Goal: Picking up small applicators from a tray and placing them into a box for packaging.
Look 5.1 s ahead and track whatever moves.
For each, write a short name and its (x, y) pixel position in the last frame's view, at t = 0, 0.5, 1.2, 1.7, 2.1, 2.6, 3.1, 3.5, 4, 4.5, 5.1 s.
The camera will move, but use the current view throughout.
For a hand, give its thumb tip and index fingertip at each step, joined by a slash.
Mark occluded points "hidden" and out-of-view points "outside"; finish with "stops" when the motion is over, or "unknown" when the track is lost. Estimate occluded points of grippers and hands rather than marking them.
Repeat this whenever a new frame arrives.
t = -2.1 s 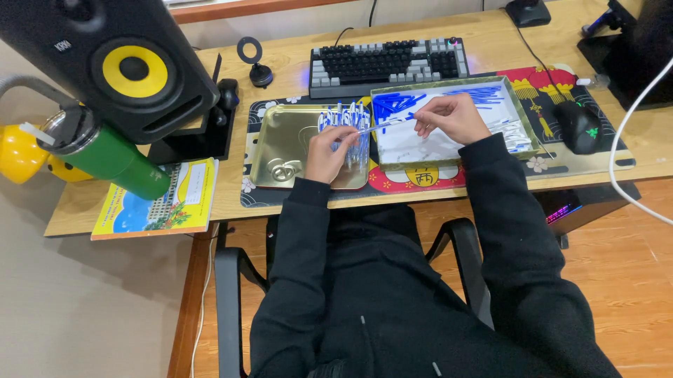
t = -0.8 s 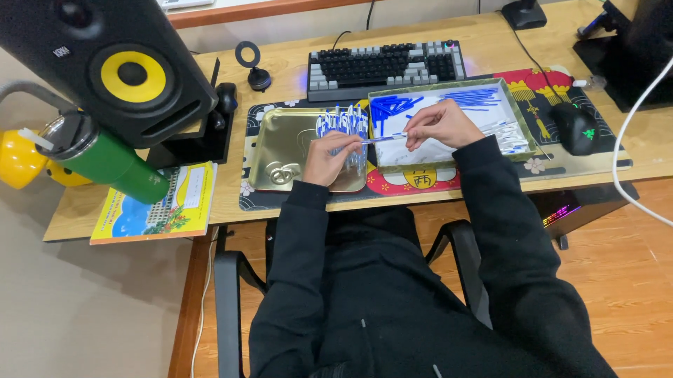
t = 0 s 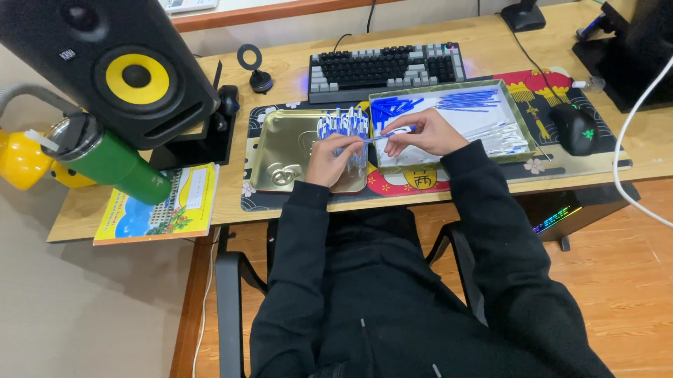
clear pen with white clip and blue insert: (376, 139) (375, 139) (378, 130) (337, 121) (337, 130) hidden hidden hidden hidden hidden hidden
left hand: (361, 143)/(363, 141) (359, 143)/(364, 138) (357, 139)/(361, 138) (339, 136)/(339, 136) (343, 140)/(340, 134) (336, 136)/(341, 135) (336, 136)/(342, 134) stops
right hand: (390, 139)/(380, 132) (405, 130)/(380, 132) (397, 131)/(386, 123) (399, 116)/(388, 112) (405, 117)/(397, 119) (435, 112)/(441, 132) (442, 121)/(449, 135) (440, 126)/(455, 143) (439, 112)/(460, 135) (441, 106)/(456, 126) (464, 87)/(474, 114)

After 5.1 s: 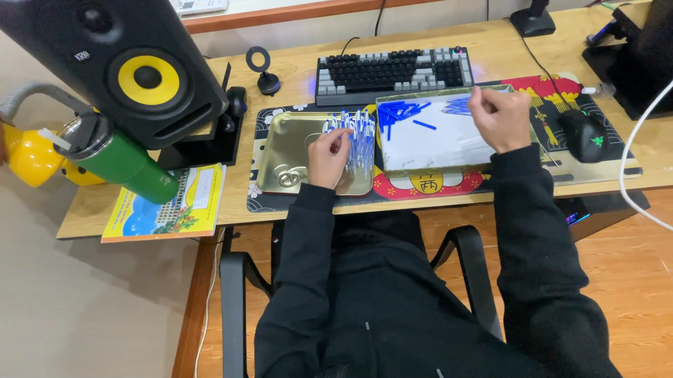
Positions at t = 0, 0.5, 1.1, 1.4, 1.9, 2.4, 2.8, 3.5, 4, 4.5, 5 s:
clear pen barrel with white clip: hidden hidden hidden hidden hidden hidden (387, 140) (363, 115) (363, 118) (365, 121) (369, 124)
left hand: (346, 138)/(352, 133) (345, 136)/(354, 134) (347, 137)/(355, 134) (348, 136)/(355, 135) (348, 136)/(356, 135) (346, 136)/(355, 134) (365, 143)/(369, 135) (339, 129)/(341, 122) (339, 129)/(340, 122) (339, 129)/(342, 123) (343, 130)/(346, 125)
right hand: (473, 92)/(482, 118) (519, 74)/(511, 92) (462, 114)/(469, 131) (460, 126)/(466, 137) (465, 123)/(471, 136) (455, 113)/(460, 119) (410, 134)/(400, 125) (418, 100)/(405, 97) (413, 163)/(411, 157) (411, 164)/(411, 159) (412, 144)/(409, 138)

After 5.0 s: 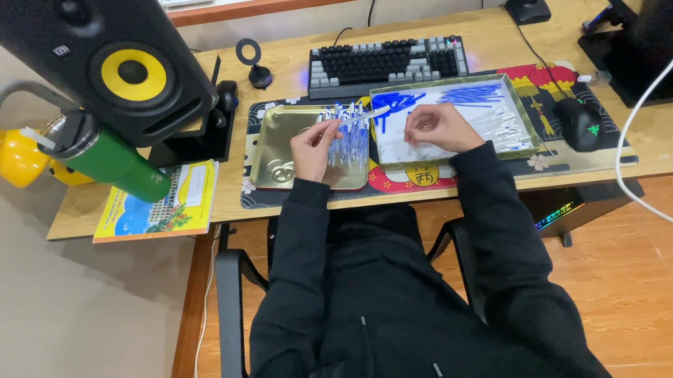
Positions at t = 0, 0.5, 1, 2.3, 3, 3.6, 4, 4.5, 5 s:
clear pen barrel with white clip: (363, 117) (372, 125) (377, 126) (376, 126) (378, 130) (378, 133) (375, 128) (372, 120) (371, 121)
left hand: (336, 123)/(339, 118) (344, 128)/(347, 123) (346, 129)/(349, 124) (347, 131)/(349, 123) (352, 136)/(357, 128) (358, 142)/(361, 133) (356, 139)/(359, 131) (352, 135)/(354, 128) (353, 135)/(354, 127)
right hand: (406, 136)/(403, 130) (410, 119)/(407, 114) (411, 119)/(408, 112) (411, 119)/(409, 113) (408, 126)/(406, 120) (405, 129)/(401, 119) (406, 128)/(401, 119) (412, 117)/(406, 114) (422, 116)/(418, 109)

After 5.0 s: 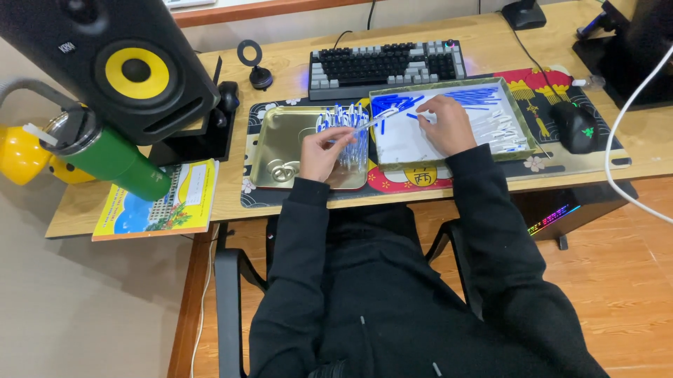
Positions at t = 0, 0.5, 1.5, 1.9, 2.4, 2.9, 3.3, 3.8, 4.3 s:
short blue plastic plunger: (414, 118) (414, 122) (411, 123) (406, 128) stops
right hand: (421, 118)/(418, 111) (421, 125)/(422, 122) (418, 128)/(412, 116) (451, 104)/(451, 98) (460, 102)/(462, 102) (457, 105)/(461, 105) stops

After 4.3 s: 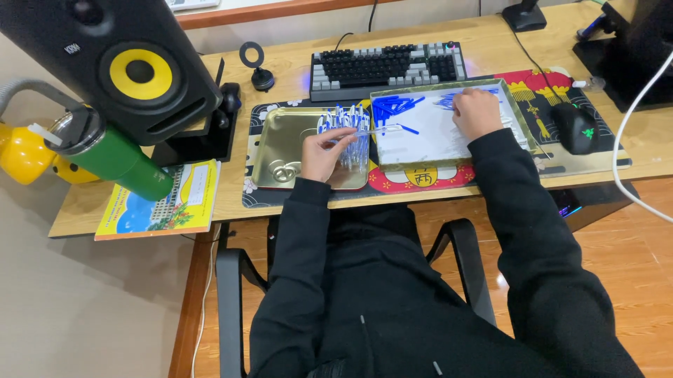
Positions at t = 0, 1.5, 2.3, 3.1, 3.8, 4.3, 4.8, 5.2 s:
clear pen barrel with white clip: (373, 130) (370, 126) (369, 121) (374, 129) (357, 105) stops
short blue plastic plunger: (409, 129) (409, 129) (409, 129) (409, 129) (409, 129) (409, 129) (395, 122) (394, 128)
thin blue ink refill: hidden (436, 100) (420, 100) hidden hidden hidden hidden hidden
left hand: (355, 137)/(356, 128) (350, 137)/(352, 126) (348, 133)/(349, 123) (357, 140)/(356, 128) (343, 129)/(346, 121) stops
right hand: (456, 109)/(458, 109) (445, 94)/(442, 93) (429, 91)/(421, 93) (410, 121)/(403, 115) (401, 143)/(400, 131) (407, 138)/(405, 132) (406, 132)/(405, 122) (410, 130)/(409, 126)

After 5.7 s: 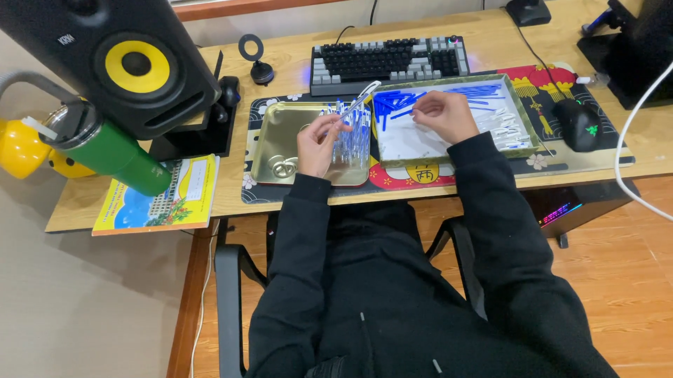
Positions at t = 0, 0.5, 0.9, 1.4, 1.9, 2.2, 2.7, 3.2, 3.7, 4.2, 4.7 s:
clear pen barrel with white clip: (359, 101) (371, 116) (369, 118) (371, 117) (370, 114) (370, 118) (372, 120) (377, 131) (377, 131) (382, 136) (383, 140)
short blue plastic plunger: (402, 113) (411, 100) (412, 100) (409, 103) hidden hidden hidden hidden hidden hidden hidden
left hand: (341, 122)/(343, 116) (351, 129)/(351, 120) (352, 130)/(353, 121) (350, 129)/(352, 120) (350, 129)/(350, 119) (349, 128)/(349, 119) (351, 131)/(353, 122) (358, 138)/(361, 132) (359, 139)/(361, 131) (364, 144)/(366, 135) (367, 147)/(368, 139)
right hand: (410, 114)/(413, 107) (423, 98)/(423, 94) (427, 95)/(428, 91) (427, 99)/(426, 96) (424, 104)/(423, 101) (425, 105)/(424, 102) (423, 105)/(421, 108) (409, 123)/(402, 127) (418, 122)/(401, 119) (419, 133)/(403, 124) (418, 137)/(405, 129)

